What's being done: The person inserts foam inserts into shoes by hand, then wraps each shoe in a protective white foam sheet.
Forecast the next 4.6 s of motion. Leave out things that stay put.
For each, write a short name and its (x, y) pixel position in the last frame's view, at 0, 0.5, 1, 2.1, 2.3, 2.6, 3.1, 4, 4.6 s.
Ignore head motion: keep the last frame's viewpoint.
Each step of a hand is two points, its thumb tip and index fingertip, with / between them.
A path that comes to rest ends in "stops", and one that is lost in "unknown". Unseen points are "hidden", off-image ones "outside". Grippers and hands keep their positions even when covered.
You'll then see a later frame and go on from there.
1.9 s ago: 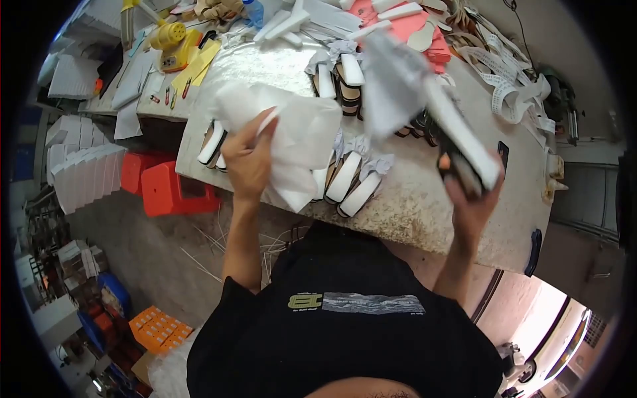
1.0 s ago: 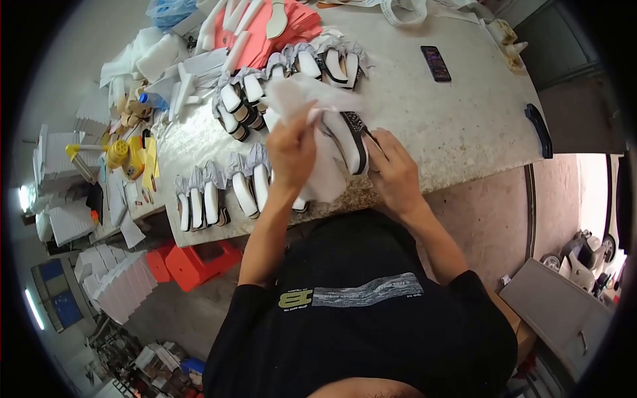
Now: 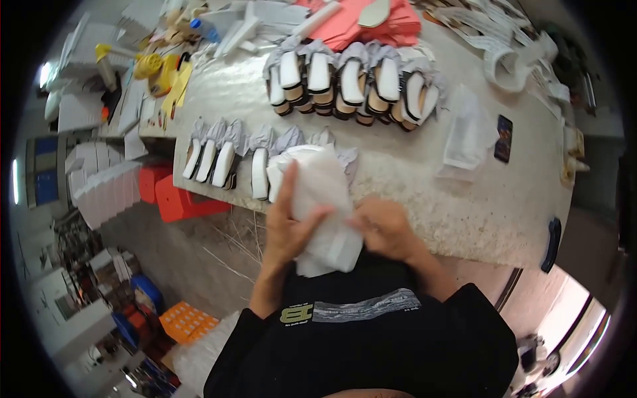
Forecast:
stack of white foam wrapping sheets: (318, 204) (185, 205) (145, 153) (165, 146) (158, 137) (143, 140) (148, 130) (151, 147) (176, 141)
bow sandal with foam insert: (290, 68) (290, 68) (248, 73) (235, 77) stops
bow sandal with foam insert: (276, 88) (276, 88) (276, 88) (276, 88) (276, 88) (276, 88) (175, 132) (209, 80) (209, 80)
left hand: (323, 202)/(300, 165) (156, 215)/(150, 206) (136, 149)/(132, 143) (171, 164)/(170, 148) (144, 139)/(137, 129) (124, 140)/(124, 136) (142, 127)/(138, 122) (148, 154)/(142, 138) (150, 135)/(141, 117)
right hand: (353, 222)/(358, 217) (271, 115)/(286, 78) (244, 103)/(252, 71) (178, 163)/(178, 151) (245, 122)/(252, 111) (260, 110)/(272, 88) (182, 179)/(169, 139) (165, 135)/(167, 123) (256, 109)/(260, 97)

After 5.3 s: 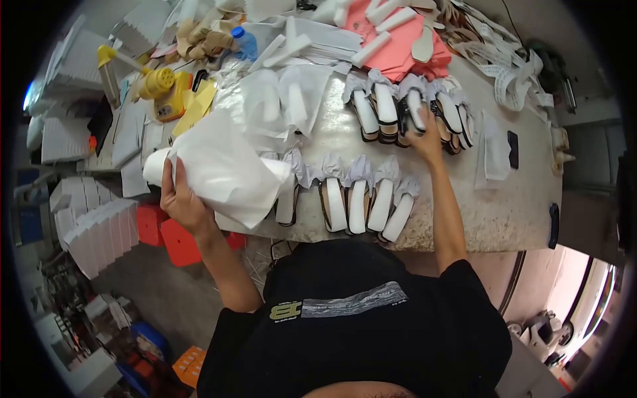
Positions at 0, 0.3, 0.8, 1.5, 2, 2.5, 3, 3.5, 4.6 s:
stack of white foam wrapping sheets: (221, 169) (238, 151) (278, 185) (261, 164) (232, 160) (247, 125) (250, 140) (303, 161) (203, 141)
bow sandal with foam insert: (414, 107) (356, 179) (323, 108) (330, 99) (330, 99) (330, 99) hidden hidden hidden
bow sandal with foam insert: (448, 109) (448, 109) (448, 109) (449, 110) (446, 111) (330, 170) (308, 84) stops
left hand: (178, 164)/(172, 156) (224, 148)/(216, 131) (276, 187)/(270, 163) (224, 160)/(218, 146) (194, 145)/(195, 141) (282, 156)/(291, 135) (253, 160)/(247, 138) (259, 151)/(249, 129) (216, 154)/(208, 134)
right hand: (409, 134)/(414, 110) (409, 257)/(403, 201) (306, 135)/(314, 111) (442, 122)/(460, 114) (437, 122)/(452, 105) (338, 203)/(319, 186) (287, 101)/(299, 80) (381, 146)/(384, 136) (329, 234)/(299, 210)

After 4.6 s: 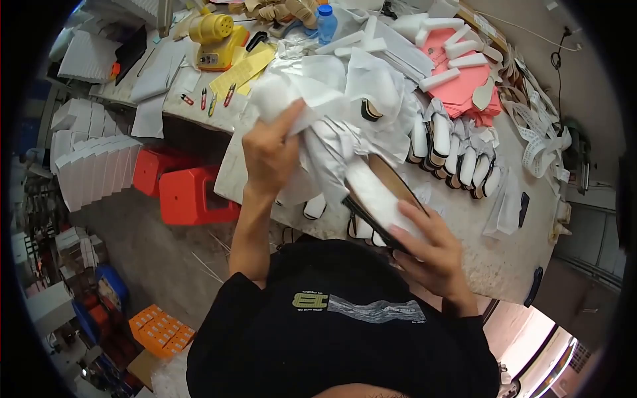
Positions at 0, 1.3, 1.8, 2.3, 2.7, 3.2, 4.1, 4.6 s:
stack of white foam wrapping sheets: (289, 109) (366, 186) (409, 203) (507, 232) (489, 227) (456, 211) (505, 226) (473, 212)
bow sandal with foam insert: (370, 184) (385, 91) stops
bow sandal with foam insert: hidden (509, 193) (515, 197) (494, 238) (503, 198) stops
bow sandal with foam insert: hidden (447, 139) (447, 139) (447, 139) (447, 139) (447, 139) (508, 262) (512, 179)
left hand: (296, 128)/(300, 104) (335, 183)/(337, 155) (406, 195)/(392, 181) (496, 268)/(512, 260) (477, 234)/(484, 218) (445, 206)/(446, 186) (488, 248)/(500, 242) (470, 239)/(477, 230)
right hand: (403, 250)/(396, 223) (477, 221)/(493, 212) (507, 217)/(519, 205) (475, 256)/(487, 240) (493, 208)/(504, 206) (470, 194)/(483, 179) (496, 276)/(506, 266) (488, 217)/(505, 205)

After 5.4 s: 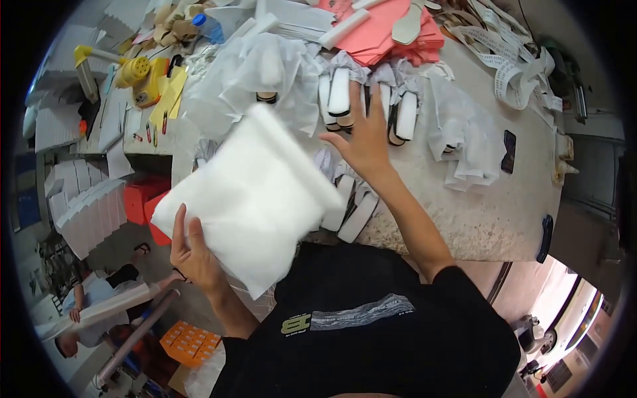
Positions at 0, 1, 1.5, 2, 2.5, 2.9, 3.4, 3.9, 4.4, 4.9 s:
stack of white foam wrapping sheets: (251, 199) (267, 186) (425, 218) (333, 195) (275, 195) (256, 192) (276, 201) (325, 177) (392, 224) (281, 199)
bow sandal with foam insert: (340, 90) (365, 225) (474, 144) (486, 136) (486, 136) (486, 136) (486, 136) (486, 136) hidden hidden
bow sandal with foam insert: (381, 99) (381, 99) (381, 99) (381, 99) (381, 99) (382, 100) (383, 122) (381, 211) (473, 124) (469, 123)
left hand: (204, 217)/(188, 203) (301, 196)/(306, 169) (409, 245)/(425, 222) (363, 215)/(354, 187) (259, 185)/(240, 163) (231, 197)/(224, 177) (251, 193)/(244, 174) (363, 208)/(385, 187) (339, 238)/(338, 210) (257, 194)/(241, 174)
right hand: (337, 125)/(359, 94) (397, 266)/(383, 255) (478, 169)/(486, 155) (369, 238)/(372, 232) (319, 190)/(317, 184) (365, 132)/(372, 107) (369, 158)/(379, 138) (411, 264)/(404, 254) (468, 136)/(478, 123) (362, 144)/(368, 119)

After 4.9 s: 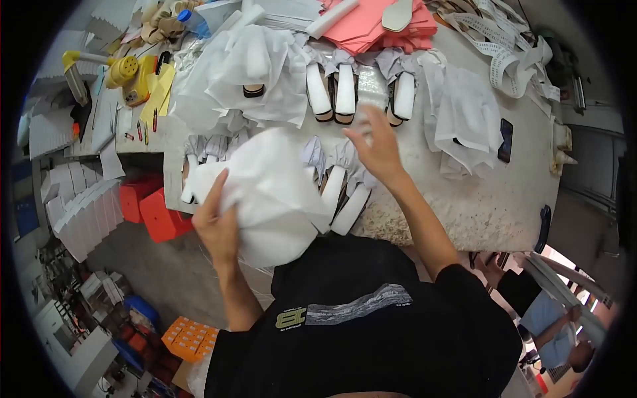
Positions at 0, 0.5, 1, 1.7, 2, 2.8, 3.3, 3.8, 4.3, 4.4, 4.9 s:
stack of white foam wrapping sheets: (267, 194) (250, 196) (313, 217) (325, 219) (359, 185) (333, 202) (238, 185) (261, 158) (378, 175) (420, 224) (397, 223)
bow sandal with foam insert: (344, 88) (391, 116) (424, 176) (427, 184) (412, 248) (476, 118) (486, 120) stops
bow sandal with foam insert: (317, 90) (317, 90) (317, 90) (317, 90) (317, 90) (317, 90) (317, 90) (374, 212) (417, 203) (438, 193) (433, 174)
left hand: (242, 190)/(225, 171) (221, 180)/(213, 169) (297, 201)/(287, 180) (301, 201)/(289, 180) (352, 184)/(354, 161) (312, 236)/(306, 211) (192, 191)/(187, 183) (285, 157)/(286, 128) (370, 193)/(393, 175) (426, 252)/(456, 255) (391, 248)/(406, 236)
right hand: (350, 135)/(356, 108) (403, 149)/(411, 120) (422, 209)/(432, 188) (426, 218)/(445, 203) (443, 309)/(465, 297) (493, 145)/(503, 144) (332, 107)/(339, 84) (421, 271)/(411, 252) (415, 258)/(437, 237) (418, 253)/(435, 228) (428, 217)/(445, 205)

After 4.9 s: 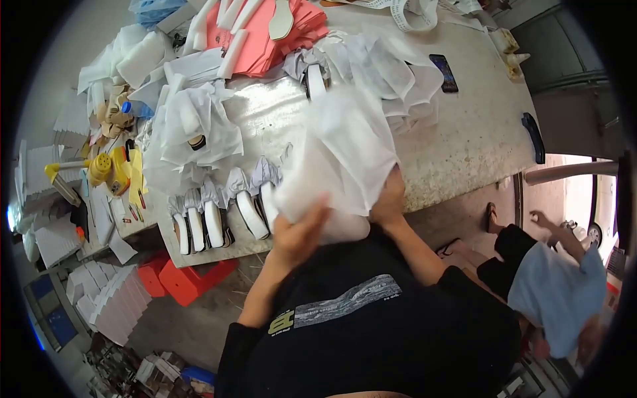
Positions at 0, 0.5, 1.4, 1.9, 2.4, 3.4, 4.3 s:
stack of white foam wrapping sheets: (314, 189) (260, 182) (185, 187) (194, 202) (177, 220) (215, 233) (203, 224)
bow sandal with foam insert: (356, 134) (351, 149) stops
bow sandal with foam insert: (315, 78) (315, 78) (264, 201) (226, 131) (236, 111) stops
bow sandal with foam insert: (316, 199) (316, 199) (316, 199) (316, 199) (316, 199) (316, 199) (276, 281)
left hand: (324, 214)/(325, 196) (262, 181)/(240, 153) (220, 183)/(217, 161) (233, 217)/(220, 203) (166, 232)/(155, 225) (245, 247)/(233, 225) (219, 229)/(221, 213)
right hand: (365, 174)/(373, 155) (305, 191)/(299, 173) (312, 225)/(276, 220) (241, 171)/(231, 143) (247, 151)/(240, 127) (259, 259)/(256, 249) (320, 314)/(290, 303)

